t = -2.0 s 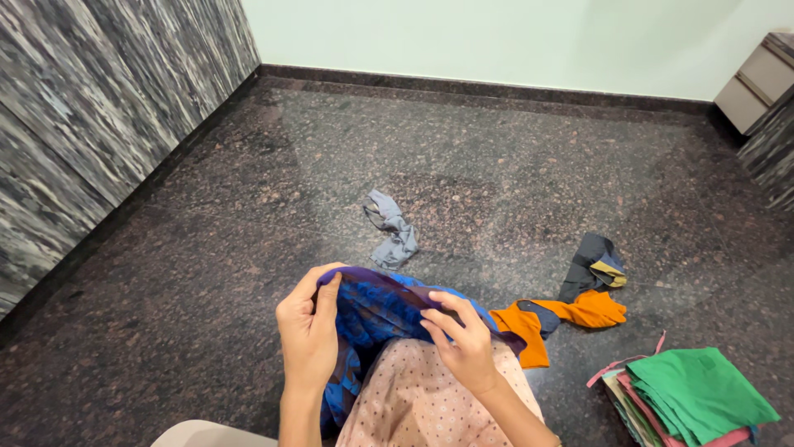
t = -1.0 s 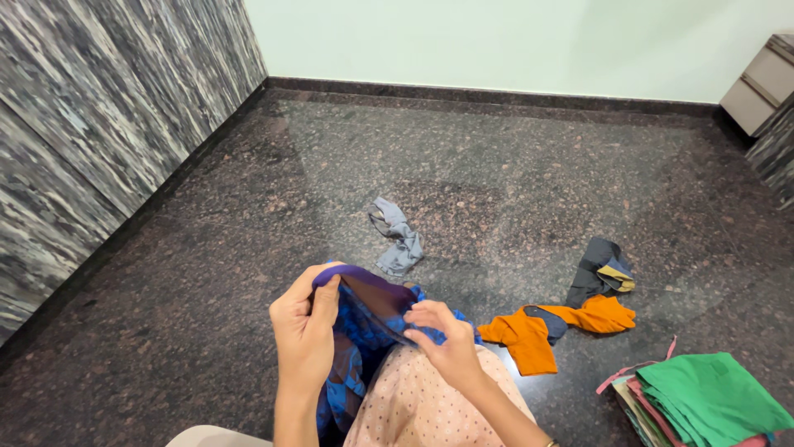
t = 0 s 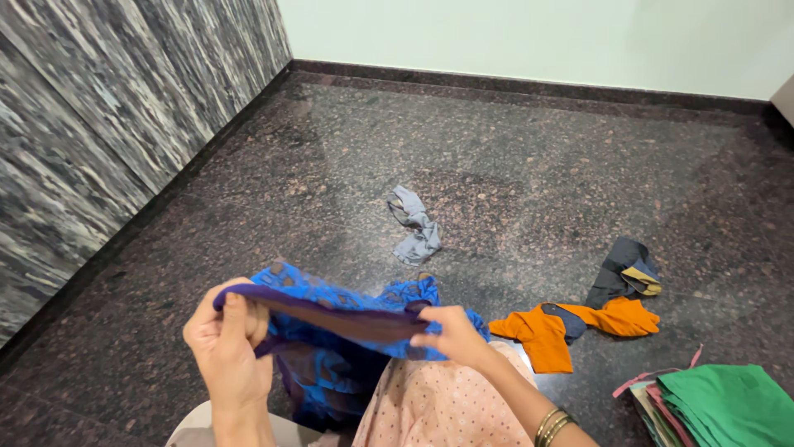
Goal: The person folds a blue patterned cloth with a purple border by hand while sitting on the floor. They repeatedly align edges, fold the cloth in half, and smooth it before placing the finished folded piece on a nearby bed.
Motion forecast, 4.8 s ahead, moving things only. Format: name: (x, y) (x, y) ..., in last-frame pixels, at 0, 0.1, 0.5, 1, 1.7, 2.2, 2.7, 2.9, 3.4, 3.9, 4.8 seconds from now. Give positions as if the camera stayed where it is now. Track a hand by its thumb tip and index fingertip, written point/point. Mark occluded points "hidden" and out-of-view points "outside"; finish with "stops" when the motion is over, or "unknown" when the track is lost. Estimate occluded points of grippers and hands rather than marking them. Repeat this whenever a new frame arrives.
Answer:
blue patterned cloth with purple border: (341, 338) (349, 331) (383, 331) (406, 316) (404, 319) (400, 316) (396, 314) (390, 319) (380, 329) (368, 321) (383, 318)
left hand: (232, 291)/(251, 286) (235, 286)/(251, 280) (293, 277)/(304, 272) (336, 273)/(346, 273) (332, 270)/(343, 271) (333, 266)/(343, 266) (327, 270)/(336, 269) (322, 272)/(332, 271) (289, 279)/(299, 274) (253, 238)/(260, 234) (299, 238)/(316, 235)
right hand: (416, 341)/(415, 321) (460, 305)/(454, 288) (614, 329)/(614, 310) (566, 406)/(555, 383) (508, 371)/(520, 353) (515, 387)/(518, 373) (529, 371)/(532, 364) (533, 379)/(530, 369) (548, 339)/(549, 333) (578, 308)/(563, 303) (539, 321)/(544, 310)

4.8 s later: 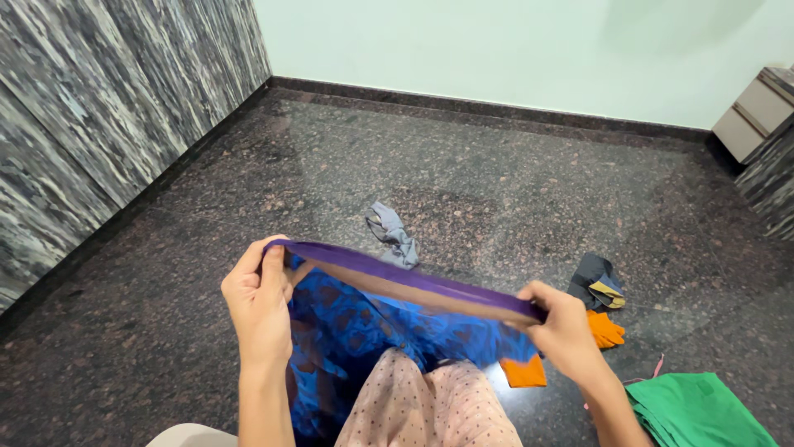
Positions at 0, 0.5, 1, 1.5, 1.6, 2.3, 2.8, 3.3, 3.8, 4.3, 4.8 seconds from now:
blue patterned cloth with purple border: (360, 323) (345, 327) (341, 330) (335, 336) (335, 336) (454, 179) (529, 166) (601, 164) (518, 223) (403, 303) (396, 323)
left hand: (276, 245)/(294, 242) (235, 257)/(251, 255) (235, 258)/(252, 256) (221, 261)/(237, 258) (220, 262)/(234, 260) outside outside outside (486, 39)/(482, 66) (432, 236)/(458, 249) (446, 277)/(449, 280)
right hand: (509, 322)/(514, 312) (520, 324)/(536, 317) (512, 336)/(505, 323) (503, 359)/(504, 346) (507, 357)/(508, 344) outside outside outside (707, 159)/(696, 161) (476, 289)/(471, 282) (485, 307)/(478, 297)

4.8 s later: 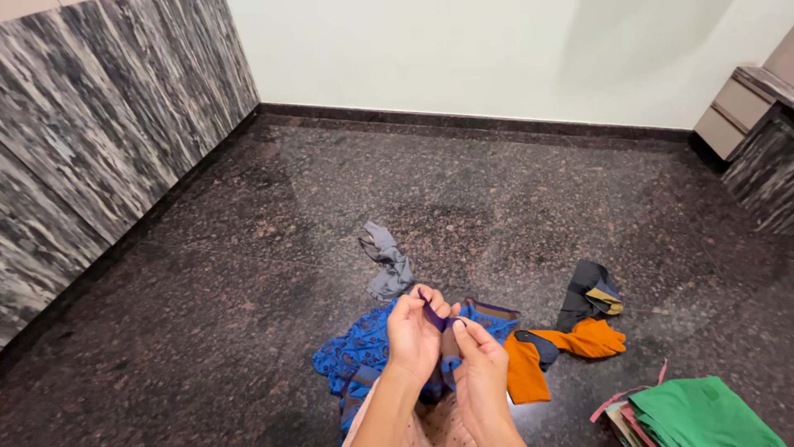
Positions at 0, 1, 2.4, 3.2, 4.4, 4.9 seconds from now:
blue patterned cloth with purple border: (375, 348) (388, 334) (410, 332) (284, 374) (396, 338) (380, 335)
left hand: (421, 299)/(424, 301) (422, 336)/(415, 336) (341, 238)/(348, 232) outside (354, 295)/(358, 289) (320, 309)/(320, 304)
right hand: (463, 326)/(456, 316) (432, 337)/(430, 339) (339, 329)/(336, 324) (346, 321)/(339, 308) (470, 377)/(467, 357) (446, 366)/(447, 356)

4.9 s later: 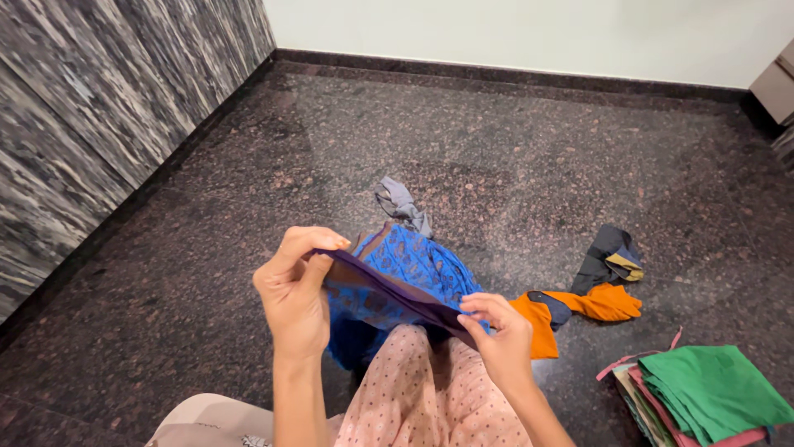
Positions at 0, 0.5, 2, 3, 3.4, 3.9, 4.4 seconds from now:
blue patterned cloth with purple border: (397, 283) (396, 284) (387, 285) (379, 285) stops
left hand: (336, 251)/(336, 246) (321, 261)/(317, 257) (303, 261)/(298, 256) (278, 259)/(275, 254) (283, 263)/(278, 259) (275, 263)/(270, 259) (270, 264)/(266, 259)
right hand: (461, 318)/(463, 308) (438, 333)/(443, 314) (445, 309)/(443, 305) (454, 307)/(455, 306) (449, 302)/(445, 293) (423, 337)/(431, 323) (439, 322)/(441, 319)

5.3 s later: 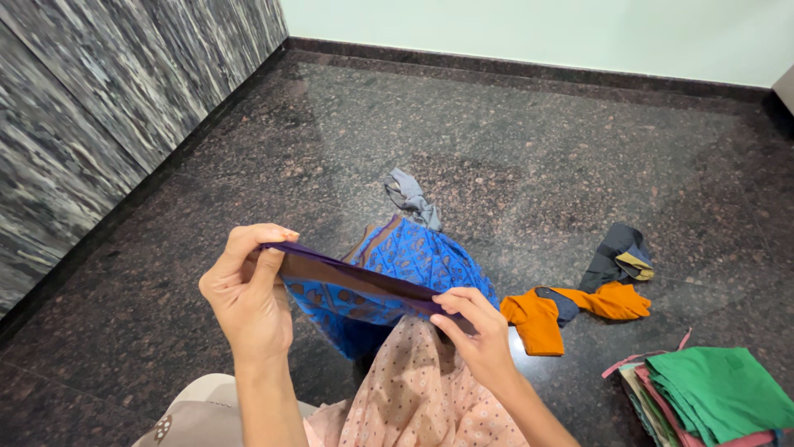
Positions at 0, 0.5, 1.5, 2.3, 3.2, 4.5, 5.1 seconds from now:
blue patterned cloth with purple border: (391, 279) (384, 278) (387, 264) (399, 282) (446, 291) (431, 286) (394, 296)
left hand: (284, 244)/(281, 238) (277, 245)/(274, 239) (436, 290)/(434, 294) (389, 240)/(397, 228) (323, 238)/(336, 228) (318, 237)/(329, 227) (297, 233)/(309, 226)
right hand: (436, 320)/(438, 302) (448, 311)/(456, 312) (441, 280)/(433, 278) (427, 263)/(432, 251) (589, 374)/(583, 364) (590, 286)/(584, 268) (539, 346)/(531, 337)

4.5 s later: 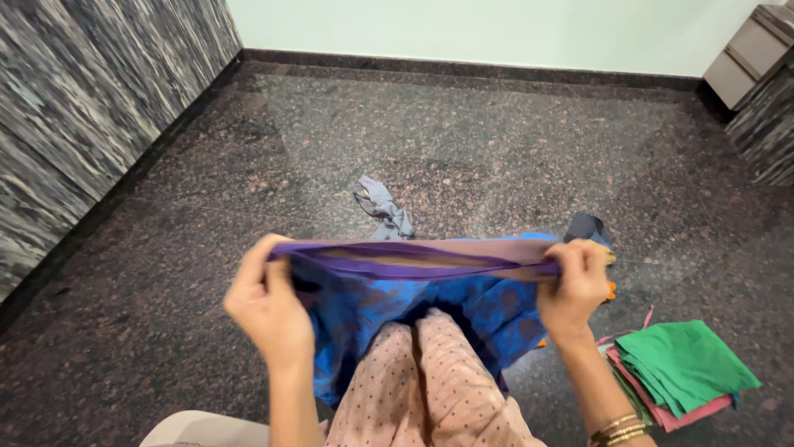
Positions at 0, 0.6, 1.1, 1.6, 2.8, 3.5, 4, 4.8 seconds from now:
blue patterned cloth with purple border: (403, 292) (368, 306) (363, 311) (370, 304) (384, 305) (389, 306) (392, 308) (371, 309)
left hand: (280, 255)/(291, 243) (258, 254)/(269, 245) (281, 264)/(290, 258) (306, 265)/(315, 258) (299, 263)/(307, 254) (295, 261)/(303, 252) (290, 261)/(298, 250) (274, 253)/(279, 245)
right hand: (557, 273)/(549, 256) (515, 336)/(507, 329) (413, 298)/(421, 279) (456, 311)/(465, 301) (455, 313)/(466, 295) (493, 303)/(495, 296) (501, 298)/(504, 299) (509, 347)/(503, 339)

